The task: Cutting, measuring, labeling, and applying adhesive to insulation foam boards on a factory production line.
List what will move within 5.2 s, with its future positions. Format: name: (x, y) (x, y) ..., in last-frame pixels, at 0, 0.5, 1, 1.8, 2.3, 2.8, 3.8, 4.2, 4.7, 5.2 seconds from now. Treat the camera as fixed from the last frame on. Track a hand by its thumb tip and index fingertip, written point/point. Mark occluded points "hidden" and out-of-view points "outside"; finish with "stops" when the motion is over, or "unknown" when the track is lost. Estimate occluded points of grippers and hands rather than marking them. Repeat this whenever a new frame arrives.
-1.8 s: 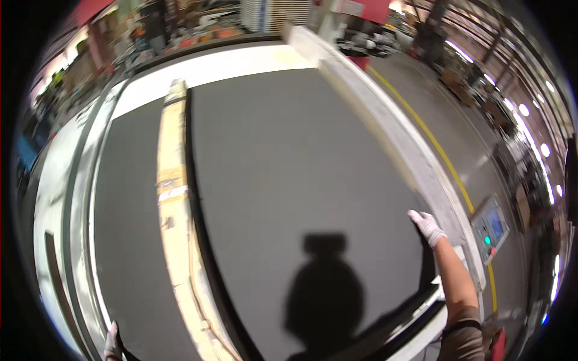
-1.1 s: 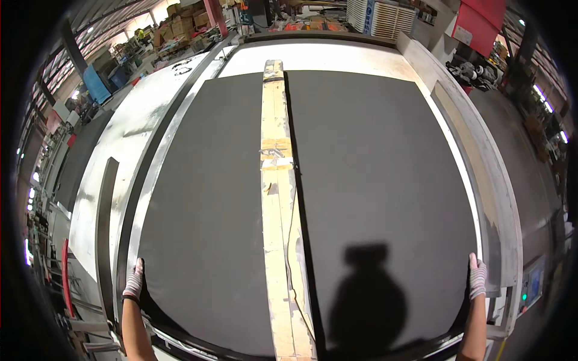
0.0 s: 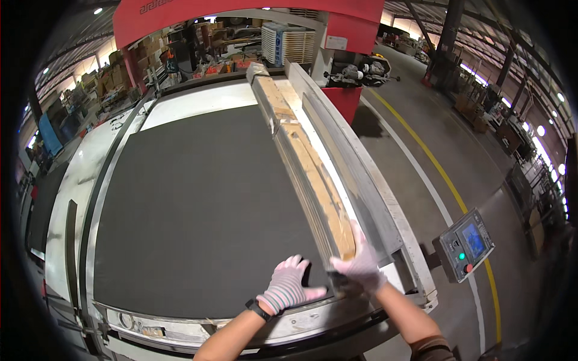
large dark foam board stack: (203, 208) (224, 203) (201, 203) stops
long taped tan beam: (303, 158) (324, 177) (314, 177) stops
rusty square metal bar: (70, 248) (70, 248) (70, 248) (70, 248) (70, 248) (70, 248) (70, 248) (70, 248) (70, 248) (79, 273)
left hand: (321, 291)/(304, 261) (321, 304)/(311, 280) (315, 302)/(311, 278) (309, 306)/(304, 285) (324, 301)/(313, 282) (323, 302)/(306, 292) (320, 306)/(316, 277) (322, 321)/(312, 307) outside (104, 346)/(103, 344)
right hand: (331, 260)/(353, 220) (342, 240)/(349, 227) (469, 259)/(477, 249) (468, 258)/(471, 250) (474, 256)/(478, 246) unknown

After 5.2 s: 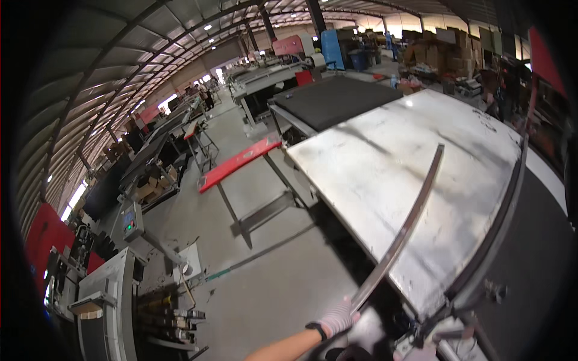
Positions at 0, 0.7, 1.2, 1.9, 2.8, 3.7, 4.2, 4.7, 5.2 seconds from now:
large dark foam board stack: (537, 271) (537, 271) (537, 271) (537, 271) (537, 271) (530, 305) (519, 318) hidden hidden
rusty square metal bar: (411, 221) (427, 213) (481, 221) (473, 234) hidden hidden hidden hidden hidden
left hand: (362, 313)/(350, 301) (438, 216)/(436, 195) (475, 230)/(484, 212) (471, 226)/(472, 225) (370, 348)/(365, 335) (418, 235)/(415, 229) unknown
right hand: (427, 335)/(426, 326) (423, 312)/(417, 318) (388, 298)/(377, 297) (418, 263)/(434, 271) outside unknown

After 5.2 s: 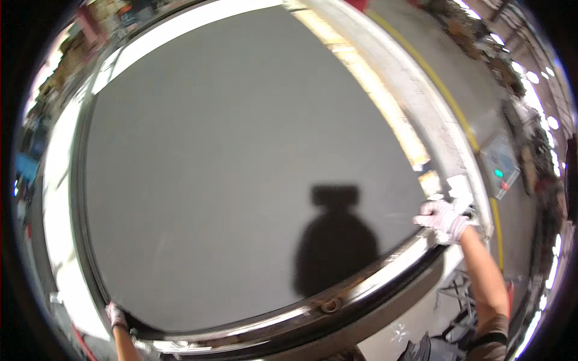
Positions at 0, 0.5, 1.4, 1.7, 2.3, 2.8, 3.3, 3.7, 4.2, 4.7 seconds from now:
large dark foam board stack: (239, 162) (176, 131) stops
left hand: (109, 296)/(115, 297) (400, 163)/(402, 134) (377, 167)/(374, 139) (373, 164)/(363, 137) (385, 169)/(382, 137) (411, 259)/(404, 247) outside outside outside (177, 345)/(180, 343)
right hand: (416, 222)/(427, 222) (418, 218)/(431, 205) (507, 186)/(511, 178) (508, 182)/(512, 174) (474, 241)/(480, 238) (418, 293)/(417, 290) (375, 346)/(375, 342) (330, 346)/(330, 345) outside (232, 350)/(232, 347)

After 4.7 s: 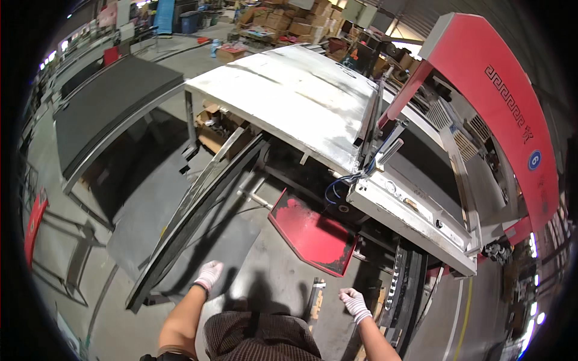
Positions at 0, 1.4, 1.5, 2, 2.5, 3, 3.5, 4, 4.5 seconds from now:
rusty square metal bar: (367, 117) (364, 119) (363, 120) (355, 120) stops
bundle of dark foam offcut strips: hidden (367, 134) (367, 134) (367, 134) (368, 136) (368, 129) (318, 185) (174, 221) hidden
left hand: (223, 267)/(222, 270) (351, 150)/(346, 148) (347, 147)/(343, 147) (346, 164)/(342, 162) (361, 133)/(356, 144) (372, 146)/(358, 148) (223, 215)/(222, 207) (164, 220)/(154, 221) (280, 184)/(281, 194)
right hand: (341, 293)/(340, 292) (370, 209)/(377, 202) (372, 205)/(374, 206) (367, 216)/(367, 217) (360, 205)/(365, 207) (364, 209)/(366, 213) (381, 217)/(383, 219) (393, 226)/(395, 225) (385, 226)/(388, 226)

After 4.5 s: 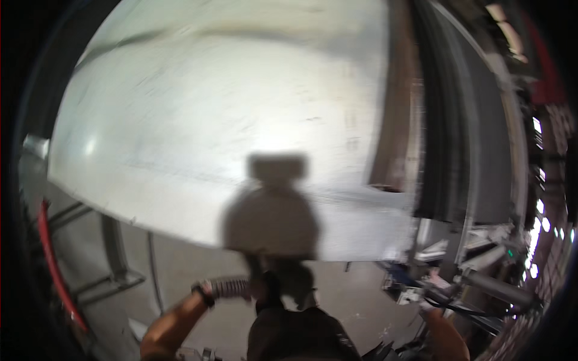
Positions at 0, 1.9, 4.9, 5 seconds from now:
left hand: (259, 295)/(268, 290) outside unknown
right hand: (423, 279)/(426, 274) (383, 223)/(390, 219) unknown

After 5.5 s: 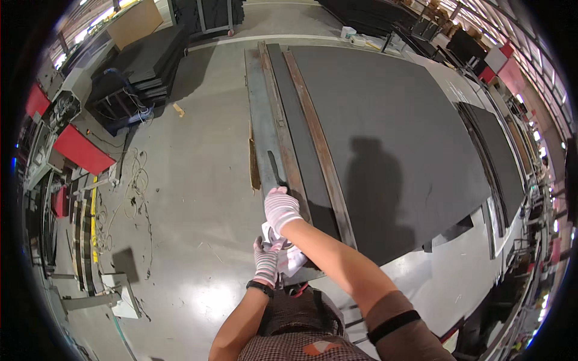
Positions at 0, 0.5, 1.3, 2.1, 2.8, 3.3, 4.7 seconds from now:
long-bladed knife: (275, 173) (236, 185) (399, 256) (382, 266) (390, 267) (405, 258) (410, 253)
rusty square metal bar: (318, 135) (318, 135) (335, 168) (325, 142) (325, 158) stops
left hand: (281, 242)/(263, 235) (261, 241)/(267, 234) (351, 277)/(348, 237) (345, 267)/(342, 230) (370, 246)/(368, 213) (387, 263)/(353, 252) (393, 270)/(360, 252)
right hand: (273, 207)/(278, 195) (258, 216)/(259, 199) (391, 288)/(396, 270) (379, 291)/(380, 275) (388, 290)/(390, 276) (405, 282)/(405, 270) (409, 273)/(409, 263)

